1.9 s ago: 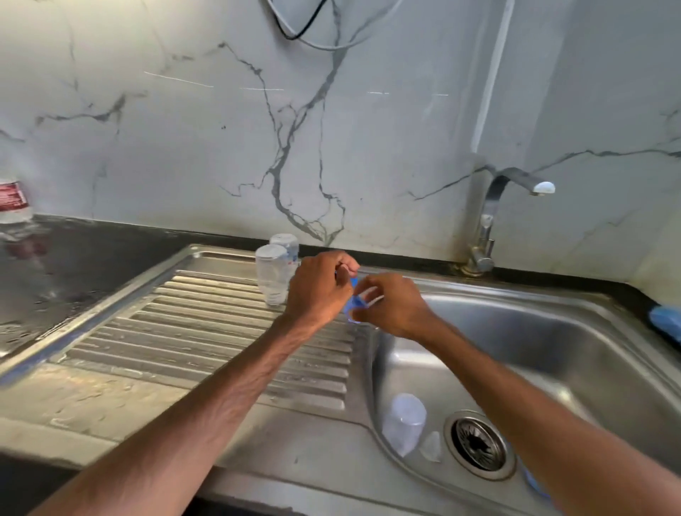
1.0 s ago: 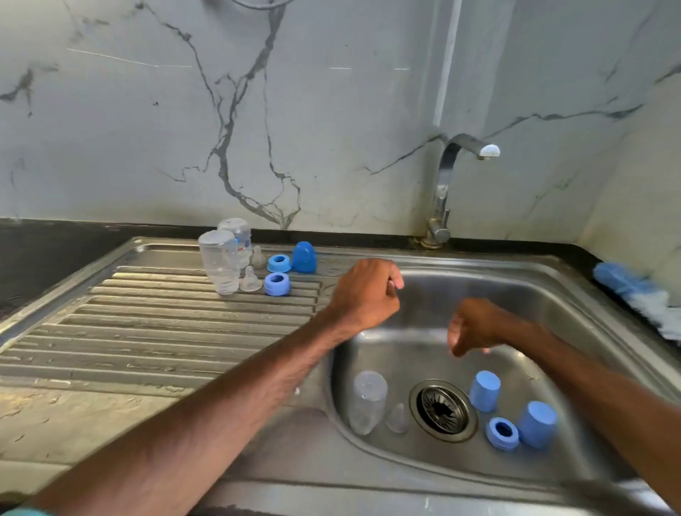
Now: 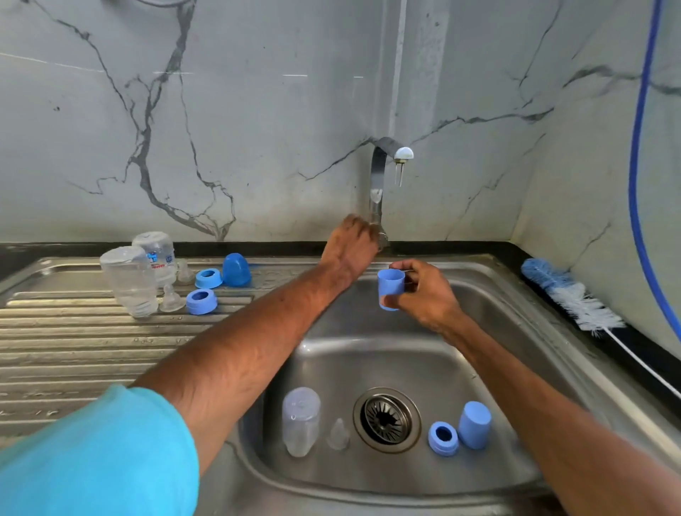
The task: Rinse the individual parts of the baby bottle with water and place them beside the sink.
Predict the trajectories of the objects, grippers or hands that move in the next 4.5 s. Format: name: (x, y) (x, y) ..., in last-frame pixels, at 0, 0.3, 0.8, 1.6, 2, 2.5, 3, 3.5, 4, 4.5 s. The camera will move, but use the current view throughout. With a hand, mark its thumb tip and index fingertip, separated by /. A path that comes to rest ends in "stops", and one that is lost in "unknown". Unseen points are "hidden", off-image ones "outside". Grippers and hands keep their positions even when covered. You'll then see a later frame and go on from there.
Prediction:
light blue bottle cap: (390, 288) (393, 259) (387, 269) (392, 265) (392, 263) (382, 293) (387, 290) (387, 289) (353, 272) (250, 274)
left hand: (360, 245)/(371, 228) (349, 286)/(359, 242) (369, 306)/(373, 287) (394, 257)/(402, 275) (390, 257)/(392, 270) (359, 320)/(363, 308) (358, 282)/(365, 278) (373, 243)/(380, 221) (292, 288)/(317, 276) (215, 280)/(233, 265)
right hand: (384, 303)/(394, 272) (380, 279)/(397, 249) (377, 290)/(391, 258) (401, 264)/(381, 284) (396, 253)/(391, 265) (374, 289)/(389, 266) (387, 280)/(387, 288) (389, 281)/(380, 294) (343, 289)/(352, 276) (237, 292)/(247, 269)

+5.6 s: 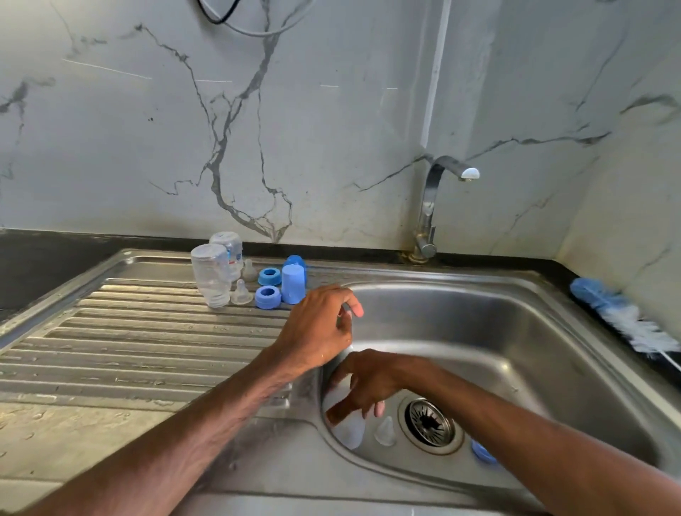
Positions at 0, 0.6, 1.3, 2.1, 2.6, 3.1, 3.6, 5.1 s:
small clear baby bottle: (345, 417) (449, 292) (437, 304) (437, 305) (431, 308) (427, 328) (436, 293) (435, 308)
chrome tap lever: (430, 238) (435, 235) (418, 245) stops
left hand: (345, 314)/(362, 314) (414, 273)/(433, 243) (394, 275)/(419, 235) (388, 288)/(417, 243) (387, 289)/(417, 244) (389, 295)/(415, 244) stops
right hand: (325, 420)/(328, 387) (447, 280)/(440, 285) (427, 316)/(438, 285) (428, 313)/(442, 277) (421, 318)/(436, 290) (424, 314)/(417, 336) (424, 308)/(440, 277) (429, 308)/(446, 284)

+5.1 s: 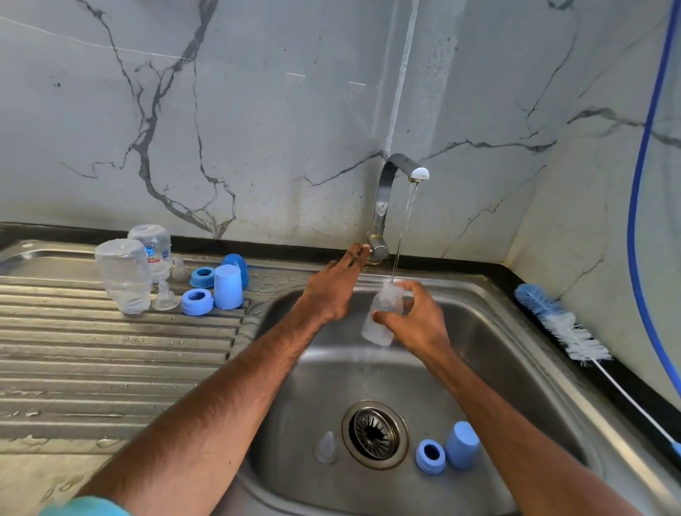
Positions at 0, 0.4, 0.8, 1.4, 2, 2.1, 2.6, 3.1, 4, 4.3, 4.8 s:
small clear baby bottle: (383, 314) (396, 311) (388, 292) (389, 288) (408, 293) (404, 294) (384, 297) (389, 298) (291, 317) (235, 281) (126, 302)
chrome tap lever: (367, 250) (372, 242) (368, 250) (368, 250) (368, 250) (368, 250) (363, 251) (372, 240) (380, 240) stops
left hand: (338, 301)/(367, 246) (386, 239)/(388, 258) (398, 259)/(397, 270) (406, 258)/(395, 270) (416, 271)/(408, 256) (406, 276)/(403, 258) (356, 259)/(359, 250) (366, 247)/(369, 238) (240, 291)/(255, 285) (165, 273)/(185, 267) (63, 242)/(67, 230)
right hand: (376, 315)/(395, 288) (396, 292)/(371, 323) (396, 284)/(379, 309) (402, 286)/(376, 304) (417, 285)/(389, 297) (411, 285)/(383, 303) (381, 299)/(395, 290) (386, 296)/(398, 289) (273, 333)/(299, 318) (212, 300)/(250, 248) (113, 328)/(145, 275)

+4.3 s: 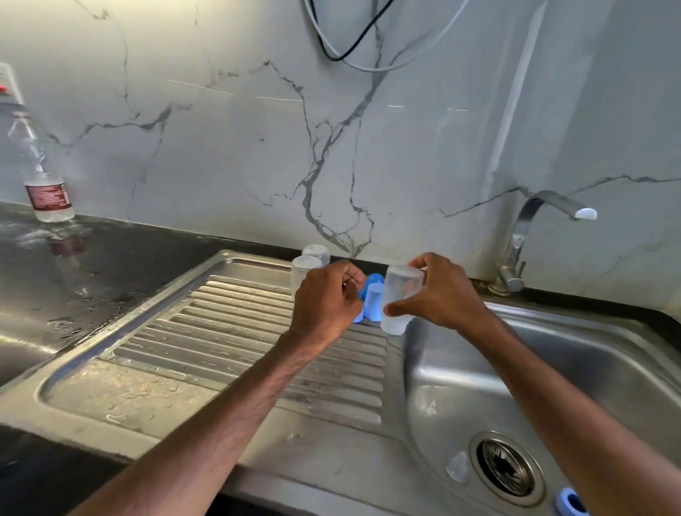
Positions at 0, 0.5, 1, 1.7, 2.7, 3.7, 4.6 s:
small clear baby bottle: (400, 298) (317, 305) (306, 301) (297, 300) stops
clear bottle nipple: (459, 467) (459, 467) (458, 467) (458, 466) (522, 316) (524, 318) (526, 328)
left hand: (348, 286)/(362, 282) (286, 256)/(287, 248) (285, 253)/(286, 248) (443, 345)/(456, 341) (504, 292)/(533, 271) (534, 327)/(551, 315) (549, 321)/(544, 310)
right hand: (383, 312)/(410, 272) (309, 324)/(327, 286) (292, 321)/(319, 285) (460, 466)/(453, 436) (528, 313)/(530, 306) (532, 308)/(530, 314) (535, 313)/(522, 325)

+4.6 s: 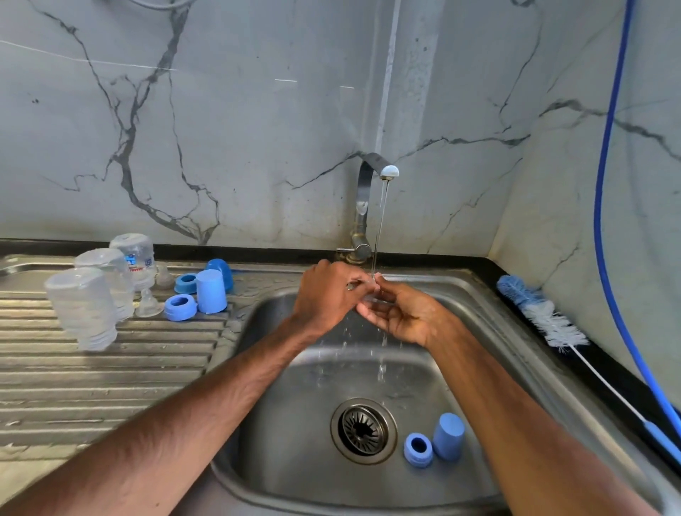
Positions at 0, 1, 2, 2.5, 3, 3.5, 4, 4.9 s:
clear bottle nipple: (369, 293) (369, 284) hidden hidden (135, 333) stops
light blue bottle screw ring: (418, 450) (418, 450) (418, 450) (418, 450) (418, 450) (419, 452) (381, 352) (369, 280)
left hand: (378, 283)/(376, 273) (353, 243)/(357, 236) (142, 272)/(163, 257) (129, 261)/(150, 252) (219, 294)/(239, 284) (363, 348)/(376, 345) (351, 306)/(366, 265) (349, 298)/(358, 272)
right hand: (371, 277)/(362, 290) (363, 278)/(367, 270) (147, 323)/(149, 311) (130, 333)/(135, 322) (230, 326)/(229, 325) (415, 464)/(402, 438) (377, 353)/(378, 344) (364, 286)/(366, 288)

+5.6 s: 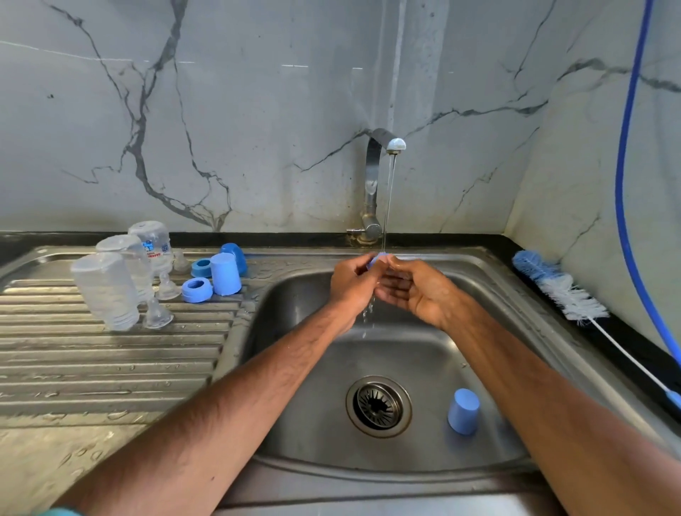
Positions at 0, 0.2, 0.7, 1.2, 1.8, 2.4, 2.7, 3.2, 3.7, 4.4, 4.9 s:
light blue bottle screw ring: (378, 260) (385, 261) (379, 261) (376, 266) (381, 265) (368, 278) (325, 291) (203, 300) (200, 310) (185, 313) (185, 313)
chrome tap lever: (359, 231) (359, 231) (359, 231) (359, 231) (356, 231) (373, 219) stops
left hand: (385, 259)/(385, 255) (398, 265)/(386, 247) (391, 267)/(382, 250) (380, 284)/(370, 256) (355, 247)/(364, 243) (349, 255)/(364, 234) (275, 292)/(302, 275) (170, 261)/(201, 248) (183, 268)/(194, 253) (319, 315)/(337, 311) (395, 337)/(407, 339)
right hand: (386, 261)/(376, 269) (399, 280)/(381, 274) (390, 249)/(377, 260) (381, 263)/(376, 262) (373, 269)/(382, 250) (369, 266)/(374, 261) (335, 275)/(319, 280) (202, 307)/(212, 287) (182, 319)/(191, 304) (379, 346)/(380, 345) (464, 418)/(459, 396)

